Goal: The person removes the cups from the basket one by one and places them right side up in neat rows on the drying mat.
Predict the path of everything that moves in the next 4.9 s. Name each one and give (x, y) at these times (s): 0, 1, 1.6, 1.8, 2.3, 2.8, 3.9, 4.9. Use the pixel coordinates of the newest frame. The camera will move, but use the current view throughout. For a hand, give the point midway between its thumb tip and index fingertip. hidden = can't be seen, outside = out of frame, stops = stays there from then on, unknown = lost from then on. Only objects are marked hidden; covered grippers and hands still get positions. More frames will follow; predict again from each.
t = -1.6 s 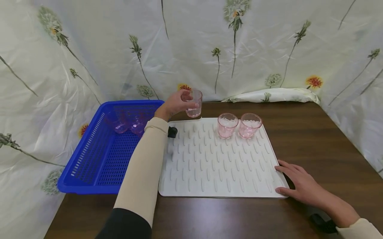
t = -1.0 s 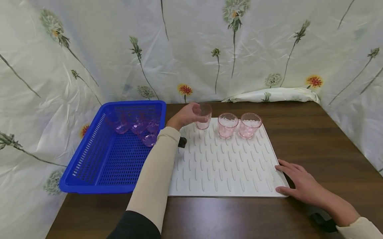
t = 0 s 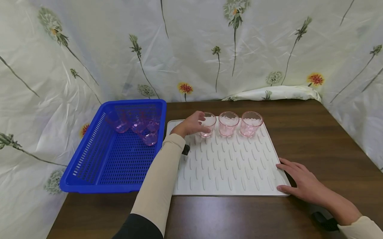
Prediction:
left hand: (214, 123) (202, 106) (159, 117) (152, 121) (147, 128) (146, 131) (157, 130) (152, 119)

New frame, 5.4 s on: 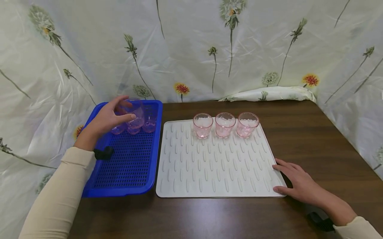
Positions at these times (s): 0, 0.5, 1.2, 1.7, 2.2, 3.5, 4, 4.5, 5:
pink translucent cup: (134, 116) (129, 101) (170, 98) (176, 99) (178, 111) (180, 122) stops
left hand: (142, 106) (136, 95) (176, 90) (180, 92) (186, 106) (188, 120) (188, 121) (185, 111) (190, 100)

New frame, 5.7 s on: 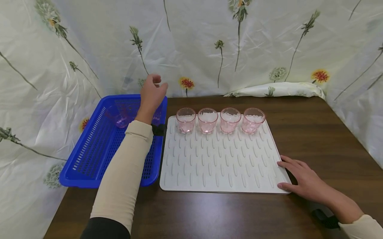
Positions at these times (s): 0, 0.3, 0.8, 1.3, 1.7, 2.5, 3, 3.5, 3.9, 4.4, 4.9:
pink translucent cup: (120, 118) (120, 118) (120, 118) (122, 120) (122, 118) (120, 123) (121, 128) (124, 131) (125, 131) (125, 132) (120, 117)
left hand: (172, 82) (148, 93) (130, 105) (125, 108) (128, 112) (130, 116) (134, 124) (133, 128) (136, 128) (135, 127) (131, 111)

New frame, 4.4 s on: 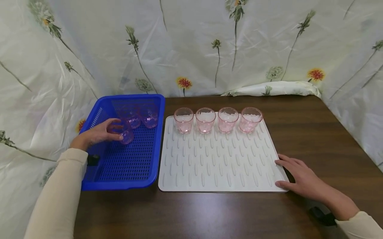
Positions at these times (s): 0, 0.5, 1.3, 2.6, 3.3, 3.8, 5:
pink translucent cup: (123, 133) (116, 117) (177, 95) (242, 127) (244, 133) (246, 136) (246, 144)
left hand: (132, 128) (128, 112) (186, 93) (250, 125) (252, 130) (252, 134) (253, 140)

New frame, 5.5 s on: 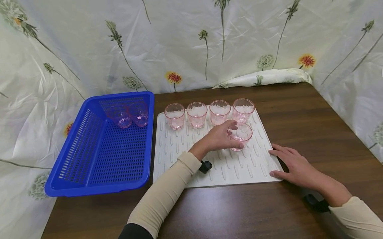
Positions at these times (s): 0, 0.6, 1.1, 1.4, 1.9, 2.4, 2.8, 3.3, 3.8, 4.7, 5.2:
pink translucent cup: (122, 118) (122, 118) (122, 118) (122, 118) (122, 118) (122, 118) (122, 118) (122, 118) (121, 117) (117, 116) (107, 88)
left hand: (246, 133) (245, 130) (244, 112) (239, 106) (200, 83) (146, 78) (126, 92) (121, 114) (126, 114) (125, 110) (119, 83)

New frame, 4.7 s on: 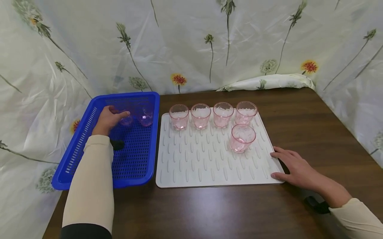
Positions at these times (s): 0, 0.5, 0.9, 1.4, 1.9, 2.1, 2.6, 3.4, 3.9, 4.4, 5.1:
pink translucent cup: (124, 114) (116, 86) (148, 72) (209, 84) (216, 109) (215, 119) (215, 133) (216, 138) stops
left hand: (131, 109) (126, 83) (159, 70) (215, 83) (222, 106) (222, 116) (222, 130) (222, 135) (223, 136) (221, 133) (211, 89)

